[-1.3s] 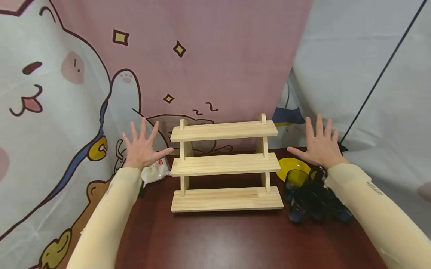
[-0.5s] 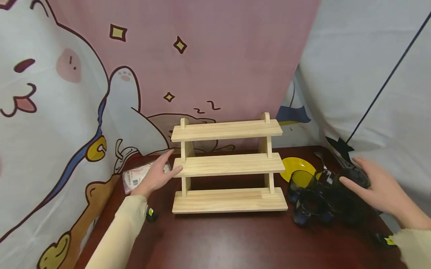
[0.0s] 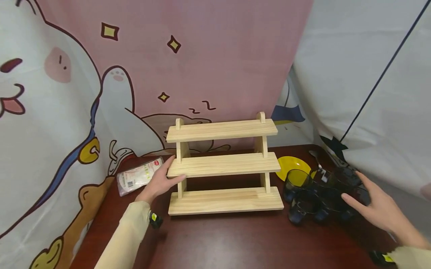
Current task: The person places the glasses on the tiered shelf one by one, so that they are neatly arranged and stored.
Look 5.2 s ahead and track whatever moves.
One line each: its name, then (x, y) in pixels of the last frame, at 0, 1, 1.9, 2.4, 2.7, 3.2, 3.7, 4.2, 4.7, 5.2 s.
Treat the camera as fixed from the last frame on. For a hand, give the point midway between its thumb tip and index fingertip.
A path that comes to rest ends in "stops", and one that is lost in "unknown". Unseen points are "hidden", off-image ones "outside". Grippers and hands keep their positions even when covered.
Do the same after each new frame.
dark translucent drinking glass: (356, 204) (357, 204) (371, 207) (381, 194) (364, 179) (309, 161) (265, 147) (239, 127) (230, 121) (224, 118)
right hand: (358, 182) (361, 197) (376, 197) (392, 181) (370, 166) (312, 150) (267, 134) (240, 116) (230, 108) (225, 105)

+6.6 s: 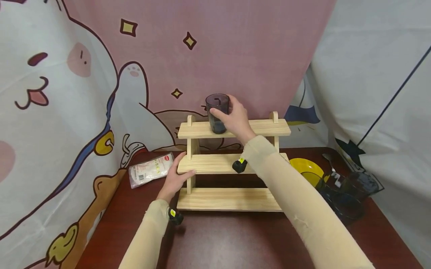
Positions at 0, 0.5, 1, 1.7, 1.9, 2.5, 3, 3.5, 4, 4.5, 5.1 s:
right hand: (222, 102) (236, 112) (268, 131) (317, 164) (334, 174) (353, 200) (355, 205) (351, 205) (350, 204) (352, 208) (354, 207)

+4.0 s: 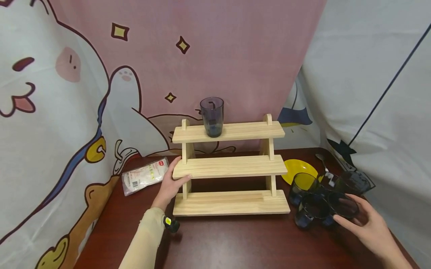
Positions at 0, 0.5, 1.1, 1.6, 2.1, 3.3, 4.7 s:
dark translucent drinking glass: (339, 209) (342, 211) (344, 212) (351, 217) (366, 215) (312, 167) (259, 122)
right hand: (345, 203) (347, 207) (349, 206) (357, 207) (374, 202) (315, 155) (263, 111)

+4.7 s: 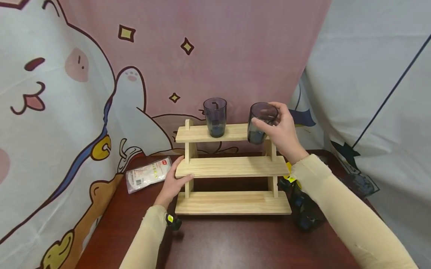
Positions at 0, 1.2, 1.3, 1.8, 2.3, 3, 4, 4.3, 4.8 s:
dark translucent drinking glass: (261, 123) (253, 116) stops
right hand: (266, 112) (257, 102) (256, 102) (255, 101) (255, 102) (269, 111) (313, 136) (319, 154) (323, 179)

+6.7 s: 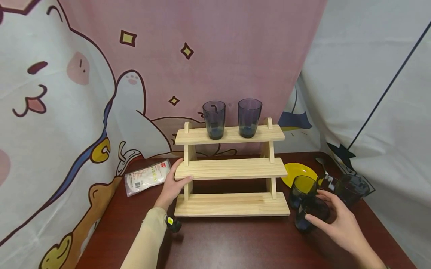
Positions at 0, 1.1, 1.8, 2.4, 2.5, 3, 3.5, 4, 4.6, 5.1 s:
dark translucent drinking glass: (312, 214) (312, 215) (312, 216) (312, 219) (311, 220) (307, 218) (291, 208) (269, 189) (242, 168) (232, 163)
right hand: (317, 203) (316, 205) (315, 207) (315, 213) (313, 213) (310, 209) (294, 199) (271, 180) (243, 159) (233, 153)

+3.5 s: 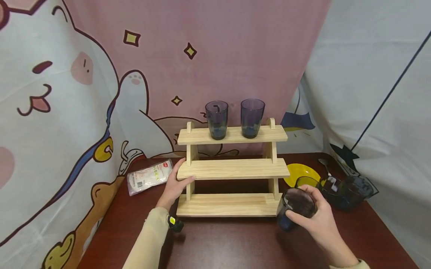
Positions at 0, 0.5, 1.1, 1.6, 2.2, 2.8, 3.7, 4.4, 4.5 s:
dark translucent drinking glass: (294, 208) (272, 189) (245, 168) (234, 164) (226, 157) (221, 155) stops
right hand: (297, 200) (273, 180) (246, 160) (236, 153) (227, 147) (223, 145) (221, 146) (225, 150) (227, 151)

